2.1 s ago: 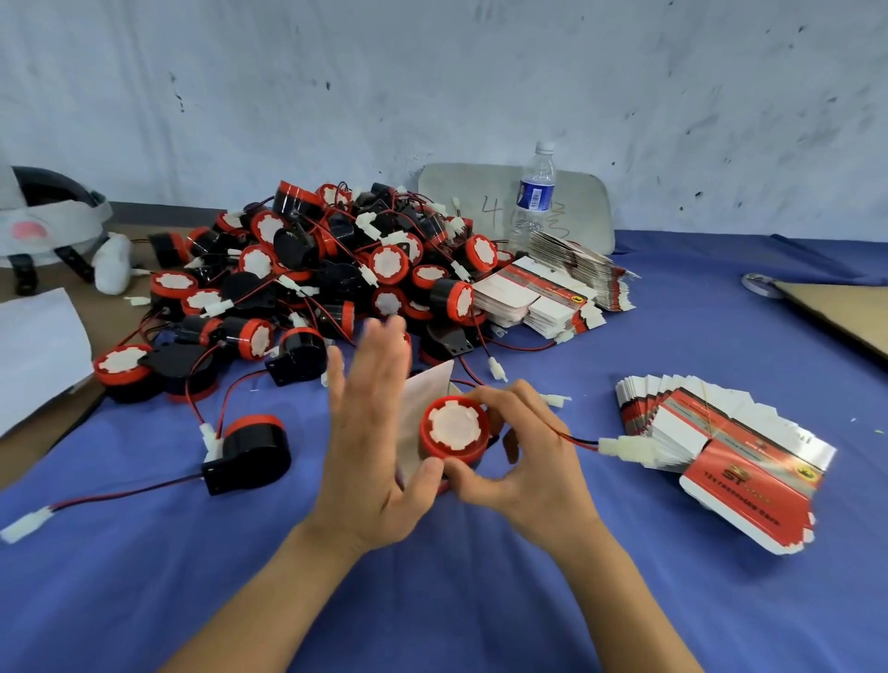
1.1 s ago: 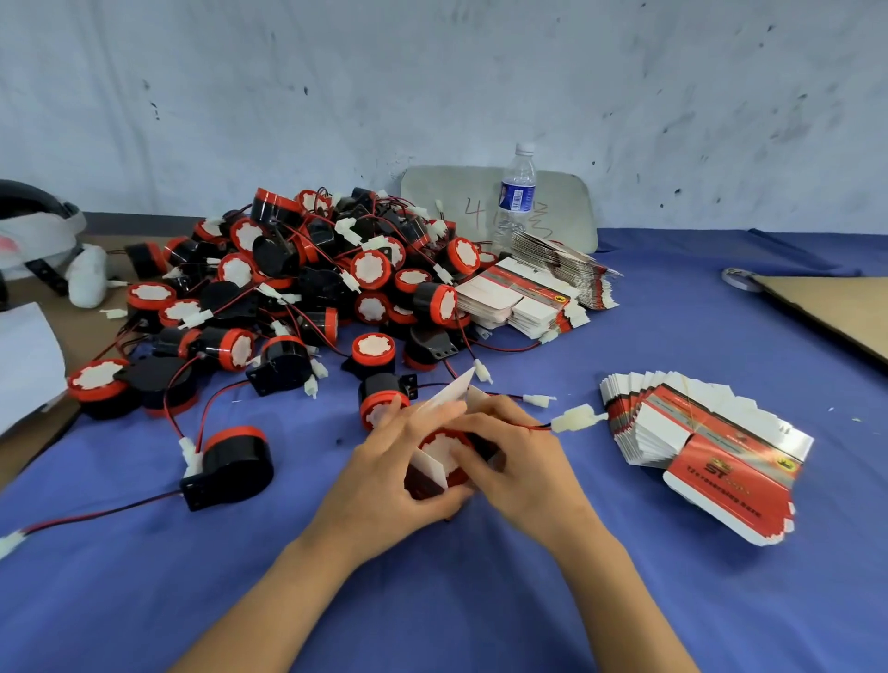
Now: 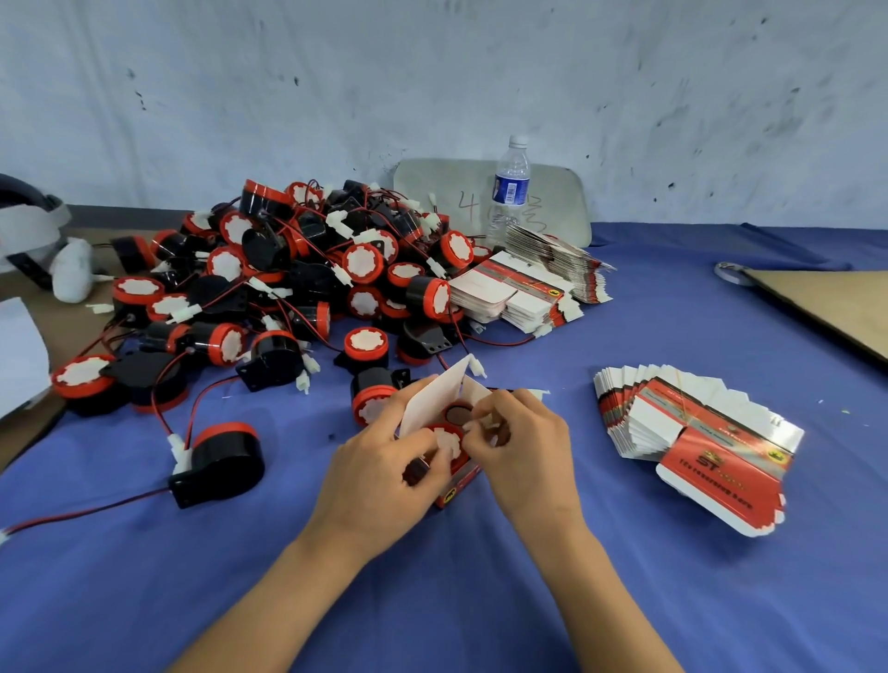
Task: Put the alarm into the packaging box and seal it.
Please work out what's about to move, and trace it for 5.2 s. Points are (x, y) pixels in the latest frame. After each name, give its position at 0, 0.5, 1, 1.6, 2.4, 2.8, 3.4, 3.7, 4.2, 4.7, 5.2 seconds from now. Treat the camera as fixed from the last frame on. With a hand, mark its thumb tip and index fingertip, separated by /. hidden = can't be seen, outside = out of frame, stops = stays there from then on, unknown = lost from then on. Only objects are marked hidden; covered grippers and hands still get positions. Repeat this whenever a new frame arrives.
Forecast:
left hand: (445, 442)/(438, 462) (454, 446)/(450, 457) (456, 446)/(443, 450) (437, 433)/(443, 410) (461, 456)/(436, 376) (480, 471)/(442, 373) (479, 471)/(438, 374) (459, 461)/(432, 373) (444, 474)/(446, 377) (441, 434)/(438, 422) (429, 440)/(445, 412)
right hand: (476, 427)/(472, 421) (482, 414)/(471, 412) (488, 423)/(474, 405) (513, 417)/(463, 418) (493, 418)/(489, 424) (472, 397)/(466, 400) (497, 424)/(492, 438) (508, 394)/(492, 389) (472, 433)/(461, 403) (461, 433)/(451, 416) (447, 432)/(449, 413)

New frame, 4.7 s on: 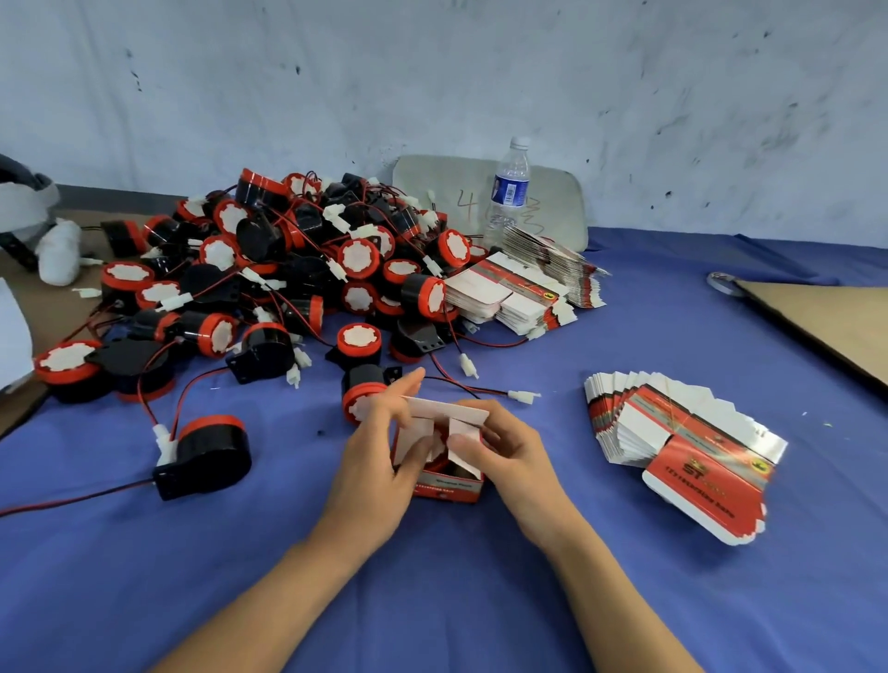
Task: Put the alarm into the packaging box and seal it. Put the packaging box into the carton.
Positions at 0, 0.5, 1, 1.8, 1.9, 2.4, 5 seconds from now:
left hand: (432, 433)/(429, 422) (420, 440)/(437, 412) (456, 455)/(425, 376) (463, 499)/(408, 367) (462, 499)/(401, 360) (466, 489)/(404, 361) (383, 444)/(405, 396)
right hand: (452, 434)/(442, 416) (438, 432)/(440, 413) (459, 411)/(452, 396) (427, 446)/(409, 416) (423, 450)/(407, 422) (444, 446)/(426, 417) unknown

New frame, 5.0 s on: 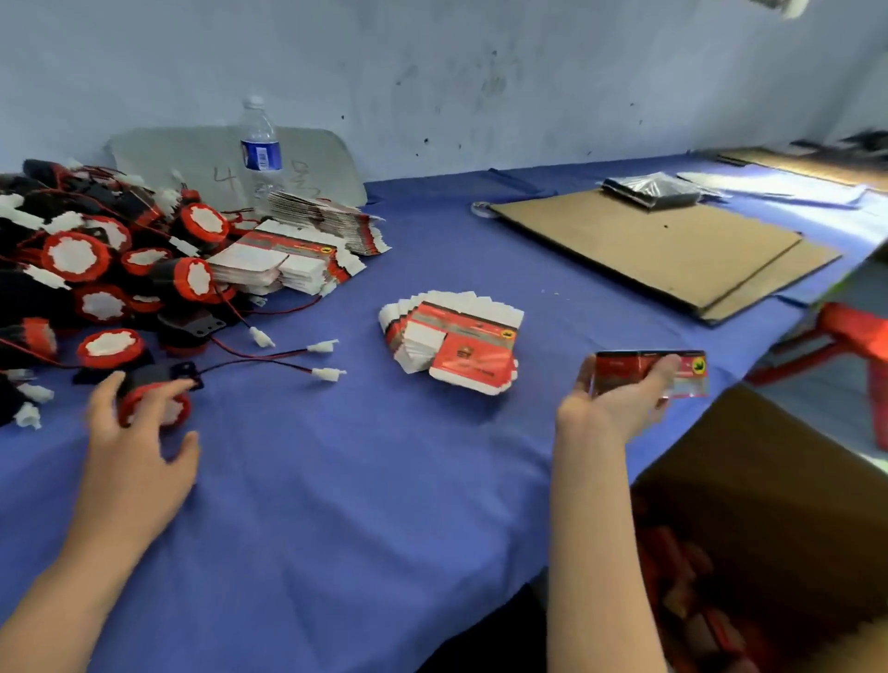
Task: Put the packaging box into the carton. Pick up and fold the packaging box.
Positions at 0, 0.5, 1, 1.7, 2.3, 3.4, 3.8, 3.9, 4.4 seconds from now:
red and black wired alarm: (153, 398) (169, 413) (183, 417) stops
red and white packaging box: (468, 343) (468, 343) (457, 336) (457, 335) (455, 334) (487, 323) (508, 336) (513, 347) (485, 329)
left hand: (186, 445)/(190, 387) (208, 423)/(158, 380) (211, 428)/(175, 376) (208, 425)/(176, 373) (275, 402)/(241, 339) (468, 307)/(457, 305) (481, 370)/(494, 347) (476, 389)/(498, 375) (477, 380)/(487, 342)

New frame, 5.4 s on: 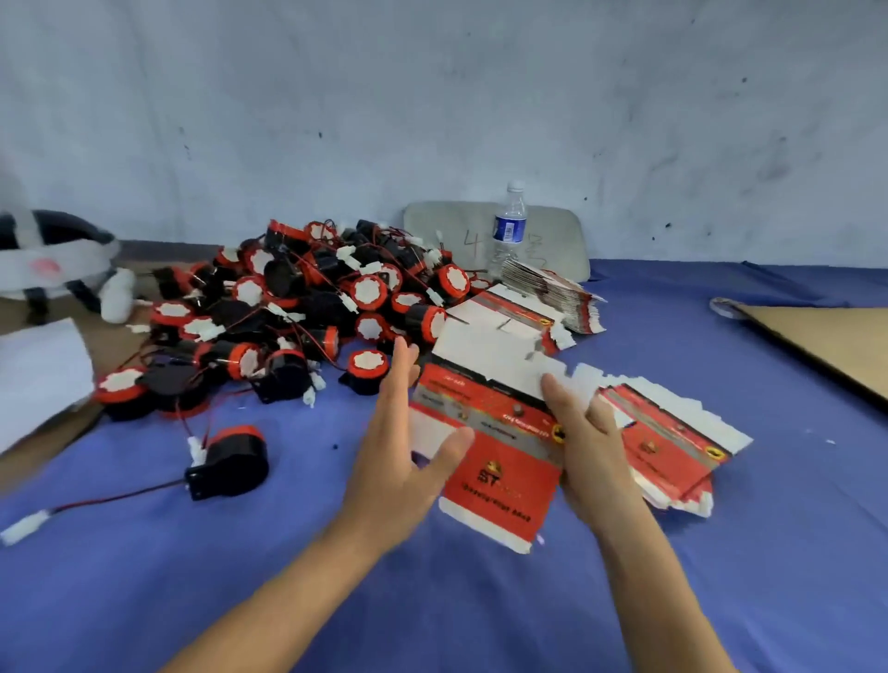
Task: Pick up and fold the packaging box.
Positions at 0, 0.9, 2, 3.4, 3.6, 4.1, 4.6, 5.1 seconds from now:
red and white packaging box: (493, 430) (404, 414) (439, 431) (433, 435) (407, 432) (417, 423) (425, 446) (411, 453)
left hand: (475, 428)/(405, 334) (405, 422)/(336, 341) (414, 434)/(420, 425) (420, 442)/(431, 425) (397, 423)/(381, 375) (420, 435)/(369, 362) (419, 439)/(388, 374) (378, 440)/(367, 396)
right hand: (539, 379)/(517, 378) (418, 434)/(385, 421) (434, 415)/(437, 388) (471, 377)/(474, 373) (390, 441)/(431, 347) (448, 392)/(425, 372) (455, 418)/(433, 375) (450, 427)/(442, 368)

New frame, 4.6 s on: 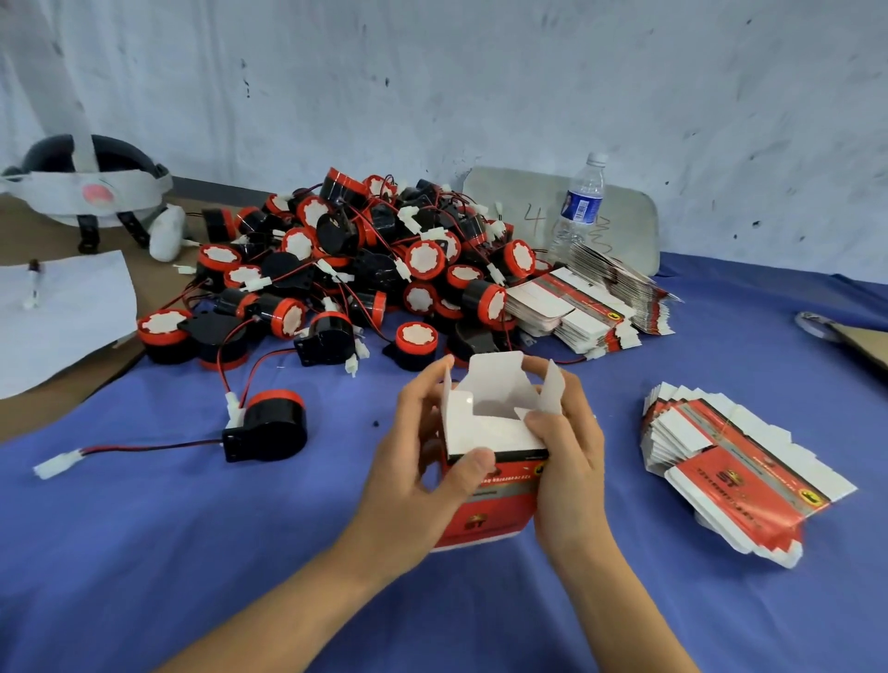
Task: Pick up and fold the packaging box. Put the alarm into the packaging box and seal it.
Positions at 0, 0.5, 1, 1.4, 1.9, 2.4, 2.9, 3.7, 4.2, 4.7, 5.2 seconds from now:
red and white packaging box: (493, 451) (479, 455) (465, 448) (477, 445) (481, 442) (463, 463) (461, 482) (476, 427) (446, 420) (550, 387) (563, 398)
left hand: (491, 444)/(458, 361) (439, 435)/(436, 384) (447, 414)/(468, 369) (476, 420)/(488, 392) (467, 418)/(474, 412) (452, 399)/(464, 401) (464, 424)/(454, 394) (409, 380)/(427, 387) (391, 355)/(459, 381) (476, 442)/(492, 393) (454, 455)/(450, 376)
right hand: (526, 421)/(510, 369) (521, 431)/(527, 365) (501, 406)/(495, 407) (522, 405)/(495, 424) (536, 376)/(487, 394) (490, 443)/(467, 386) (451, 442)/(447, 379) (503, 404)/(508, 347) (472, 381)/(461, 360) (579, 386)/(539, 366) (556, 399)/(500, 381)

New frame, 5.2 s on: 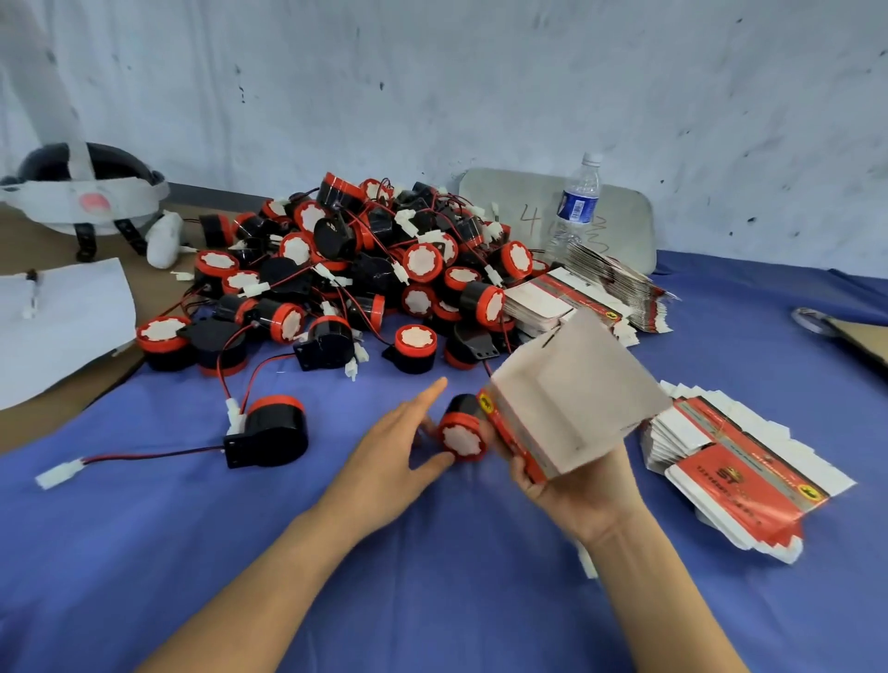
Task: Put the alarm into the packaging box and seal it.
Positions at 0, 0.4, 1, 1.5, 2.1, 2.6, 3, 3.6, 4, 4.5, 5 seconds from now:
red and black wired alarm: (463, 427) (465, 427) (359, 358) (461, 413) (439, 406) (431, 419) (447, 427) (460, 445) (467, 450) (478, 456) (487, 461)
red and white packaging box: (562, 400) (547, 470) (485, 449) (480, 425) (480, 425) (480, 425) (480, 425) (480, 425) (498, 453) stops
left hand: (455, 456)/(450, 379) (459, 451)/(467, 399) (340, 333)/(364, 327) (495, 445)/(468, 367) (481, 430)/(438, 369) (479, 435)/(440, 384) (489, 454)/(455, 386) (485, 460)/(469, 401) (471, 467)/(479, 420) (500, 484)/(502, 390) (483, 462)/(475, 465)
right hand: (556, 400)/(499, 382) (525, 423)/(481, 430) (534, 425)/(522, 417) (571, 425)/(557, 364) (532, 384)/(518, 398) (537, 380)/(511, 382) (558, 380)/(547, 386) (539, 386)/(532, 399) (511, 395)/(519, 423) (495, 430)/(499, 436) (540, 381)/(569, 348)

